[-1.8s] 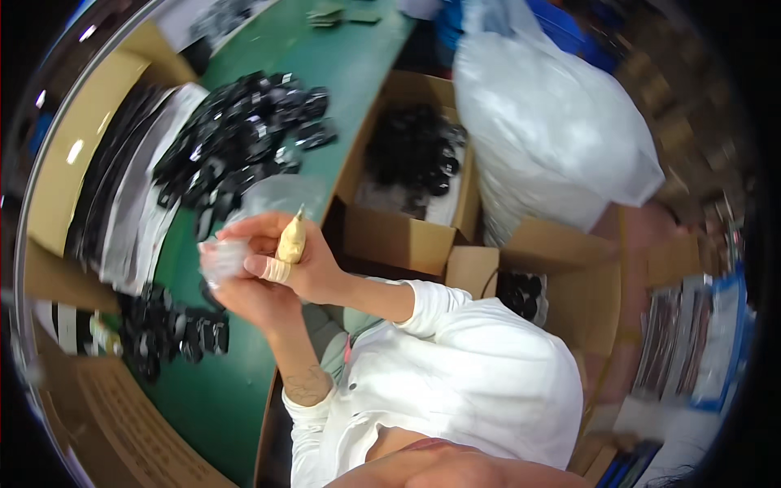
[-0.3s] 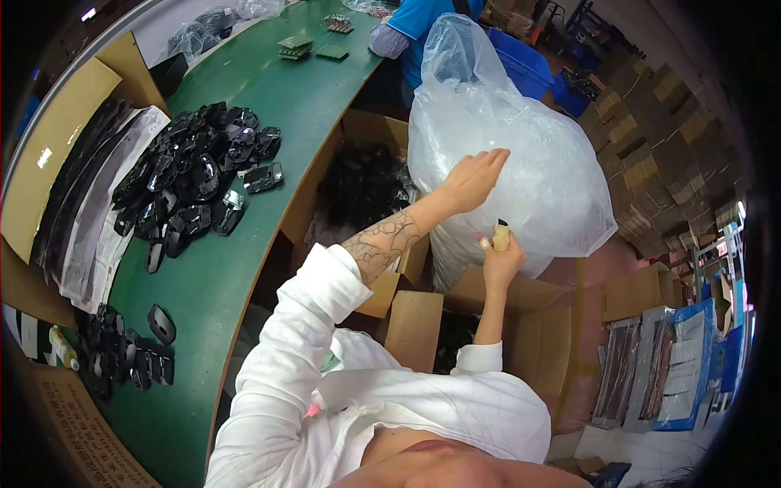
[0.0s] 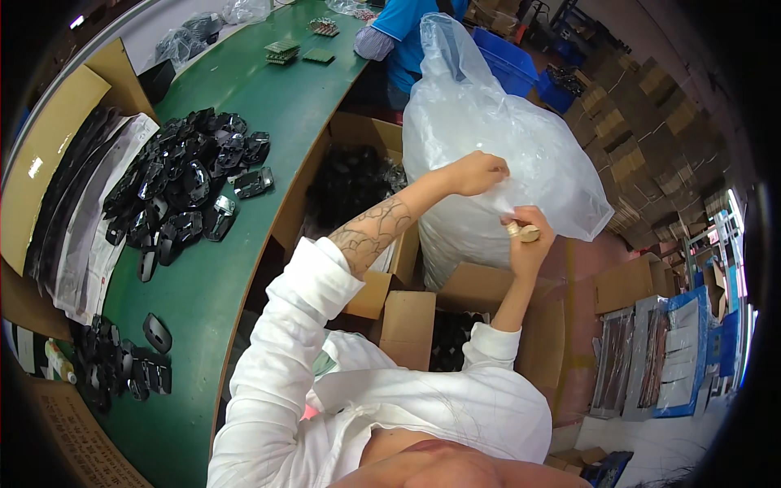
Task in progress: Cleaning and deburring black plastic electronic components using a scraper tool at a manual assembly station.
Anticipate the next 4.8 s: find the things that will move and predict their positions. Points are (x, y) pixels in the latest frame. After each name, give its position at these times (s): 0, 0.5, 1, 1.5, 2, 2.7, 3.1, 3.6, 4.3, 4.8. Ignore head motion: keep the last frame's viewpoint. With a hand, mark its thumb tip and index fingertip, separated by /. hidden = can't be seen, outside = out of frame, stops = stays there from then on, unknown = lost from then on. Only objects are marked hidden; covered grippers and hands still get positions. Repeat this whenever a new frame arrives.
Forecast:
tape-wrapped scraper knife: (525, 232) (617, 247) (637, 231) (621, 185) (244, 255) (164, 316) (189, 355) (209, 366) (209, 369) (203, 328)
large translucent plastic bag: (500, 165) (511, 170) (513, 174) (476, 161) (380, 201) stops
black plastic mouse shell: (156, 332) (156, 332) (156, 332) (159, 332) (161, 332) (166, 363) (199, 404) (215, 411) (223, 402) (201, 426)
left hand: (500, 178)/(509, 173) (487, 141)/(467, 144) (553, 163)/(524, 159) (301, 68)/(298, 42) (165, 346)/(147, 345) (143, 367)/(133, 366) (181, 396)/(174, 393) (192, 404)/(171, 402) (202, 402)/(174, 393) (172, 421)/(161, 417)
right hand: (503, 223)/(509, 217) (579, 232)/(591, 232) (601, 207)/(610, 209) (615, 164)/(627, 153) (244, 279)/(236, 258) (158, 350)/(157, 323) (196, 384)/(177, 356) (215, 378)/(197, 376) (214, 371)/(198, 372) (205, 335)/(184, 325)

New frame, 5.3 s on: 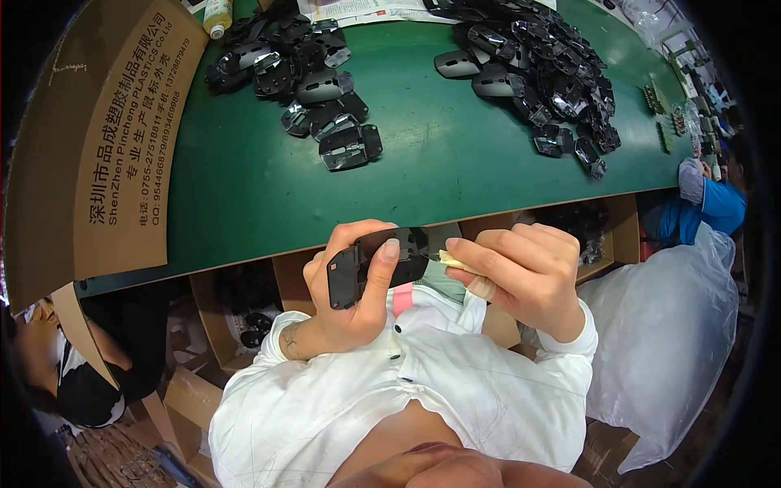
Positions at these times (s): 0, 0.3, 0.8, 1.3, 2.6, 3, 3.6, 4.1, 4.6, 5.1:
tape-wrapped scraper knife: (461, 264) (451, 265) (530, 183) (449, 262) (449, 259) (467, 232) (486, 201) (469, 148) (551, 1) (470, 112)
black plastic mouse shell: (377, 265) (380, 265) (323, 286) (369, 280) (383, 276) (383, 279) (352, 286) (401, 176) hidden hidden
black plastic mouse shell: (350, 148) (350, 148) (350, 148) (350, 148) (350, 148) (350, 148) (350, 148) (350, 148) (367, 151) (312, 192)
left hand: (391, 246)/(387, 228) (395, 247)/(392, 231) (345, 248)/(338, 230) (382, 258)/(375, 239) (391, 257)/(387, 238) (390, 258)/(389, 239) (363, 260)/(355, 242) (392, 196)/(366, 161) (375, 171)/(366, 162) (296, 204)/(304, 200)
right hand: (460, 267)/(464, 247) (455, 267)/(456, 250) (535, 186)/(526, 170) (449, 266)/(451, 245) (454, 257)/(450, 244) unknown

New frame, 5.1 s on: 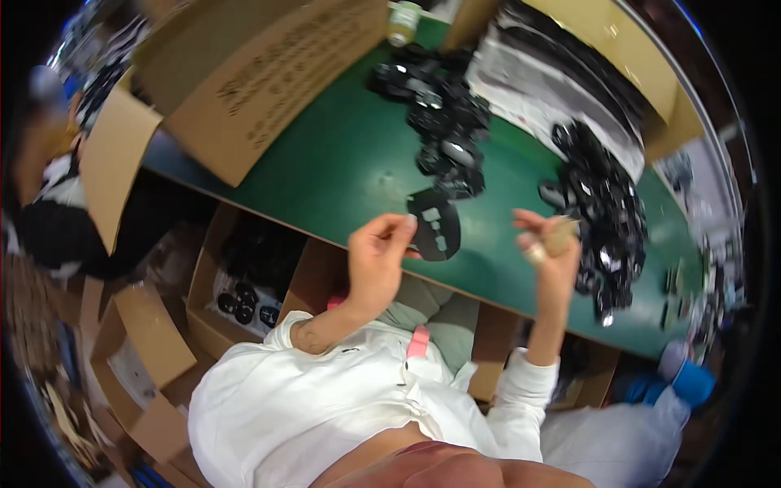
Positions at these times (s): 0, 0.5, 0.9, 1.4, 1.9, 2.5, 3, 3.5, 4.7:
tape-wrapped scraper knife: (559, 237) (470, 322) (486, 320) (490, 320) (484, 316) (491, 327) (484, 324) (484, 320) (513, 277)
black plastic mouse shell: (434, 224) (435, 280) (433, 285) (438, 302) (445, 306) (440, 301) (440, 301) (442, 295) (456, 272)
left hand: (415, 225)/(420, 226) (440, 269)/(447, 254) (445, 282)/(445, 255) (447, 296)/(453, 280) (439, 304)/(451, 287) (452, 293)/(448, 289) (455, 293)/(451, 292) (452, 290)/(447, 291) (467, 269)/(464, 272)
right hand: (523, 237)/(531, 219) (449, 305)/(474, 313) (472, 321)/(485, 316) (472, 319)/(482, 307) (491, 315)/(488, 300) (488, 332)/(496, 319) (483, 329)/(488, 318) (482, 321)/(481, 308) (478, 284)/(493, 276)

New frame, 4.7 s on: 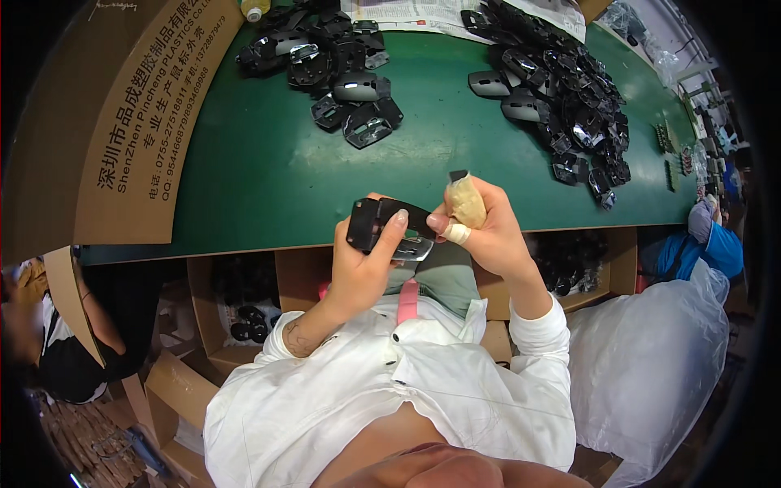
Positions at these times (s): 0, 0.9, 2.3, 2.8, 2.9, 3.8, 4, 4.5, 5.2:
tape-wrapped scraper knife: (465, 201) (484, 211) (577, 47) (486, 185) (487, 190) (481, 253) (480, 252) (533, 232) (457, 259)
black plastic mouse shell: (372, 123) (372, 123) (374, 115) (423, 183) (436, 199) (404, 255) (409, 256) (358, 242) (388, 254)
left hand: (403, 218)/(403, 221) (395, 234)/(400, 233) (365, 127)/(350, 112) (422, 183)/(410, 179) (437, 205)/(424, 198) (412, 238)/(395, 226) (414, 240)/(402, 229) (355, 223)/(329, 217) (399, 234)/(380, 227)
right hand: (426, 227)/(441, 211) (433, 234)/(456, 223) (566, 54)/(569, 49) (439, 197)/(441, 160) (441, 207)/(443, 166) (461, 258)/(473, 238) (464, 255)/(471, 238) (518, 232)/(527, 219) (458, 264)/(465, 245)

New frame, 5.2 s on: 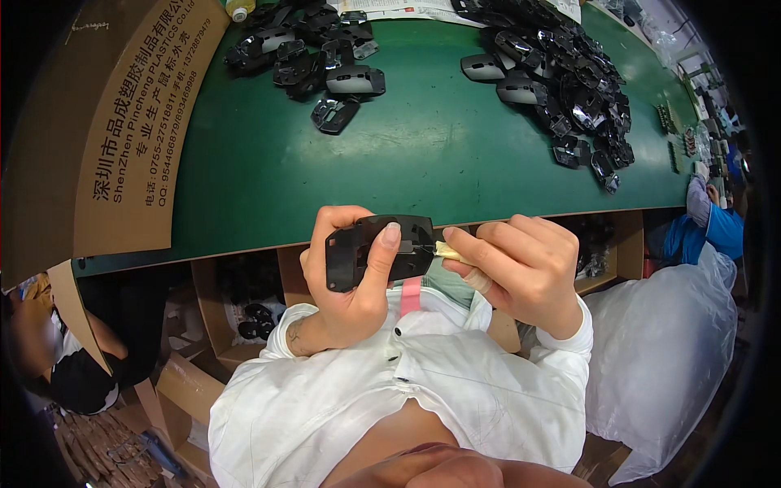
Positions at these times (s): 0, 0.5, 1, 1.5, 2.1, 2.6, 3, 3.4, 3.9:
tape-wrapped scraper knife: (454, 253) (451, 253) (446, 251) (511, 205) (514, 111) (569, 38) (430, 132) (469, 200) (467, 235)
black plastic mouse shell: (379, 251) (381, 247) (362, 244) (343, 241) (460, 131) hidden hidden hidden hidden
black plastic mouse shell: (334, 113) (334, 113) (334, 113) (334, 113) (334, 113) (325, 116) (319, 134) (397, 210) (389, 237)
right hand: (455, 257)/(462, 238) (456, 255)/(459, 236) (454, 253)/(456, 234) (505, 207)/(518, 202) (490, 129)/(492, 110) (558, 45)/(566, 47) (401, 158)/(408, 140) (430, 211)/(450, 196) (449, 241)/(454, 221)

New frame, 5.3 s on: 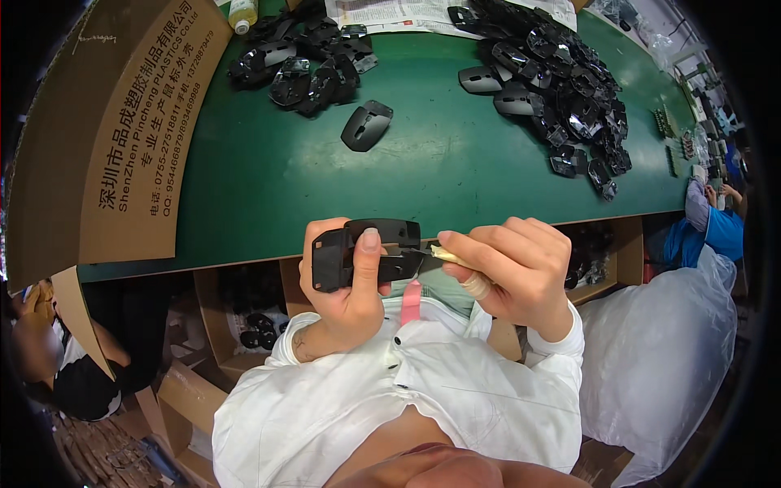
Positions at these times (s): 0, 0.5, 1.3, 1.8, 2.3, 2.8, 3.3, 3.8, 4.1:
tape-wrapped scraper knife: (453, 256) (443, 258) (485, 224) (443, 257) (439, 250) (496, 192) (530, 97) (543, 57) (490, 187)
black plastic mouse shell: (366, 253) (371, 254) (354, 259) (365, 258) (374, 253) (329, 258) (486, 89) hidden hidden
black plastic mouse shell: (366, 126) (366, 126) (366, 126) (366, 126) (366, 126) (366, 126) (366, 126) (365, 130) (434, 185)
left hand: (367, 232)/(355, 229) (375, 233)/(363, 238) (351, 235)/(345, 238) (367, 236)/(357, 241) (380, 233)/(368, 238) (326, 237)/(322, 240) (393, 147)/(361, 120) (377, 148)/(363, 132) (425, 201)/(413, 172)
right hand: (451, 259)/(454, 240) (451, 259)/(449, 243) (482, 226)/(484, 211) (453, 257)/(450, 241) (452, 249)/(441, 236) (499, 194)/(502, 182) (505, 107)/(514, 102) (523, 62)/(528, 62) (441, 226)/(453, 178)

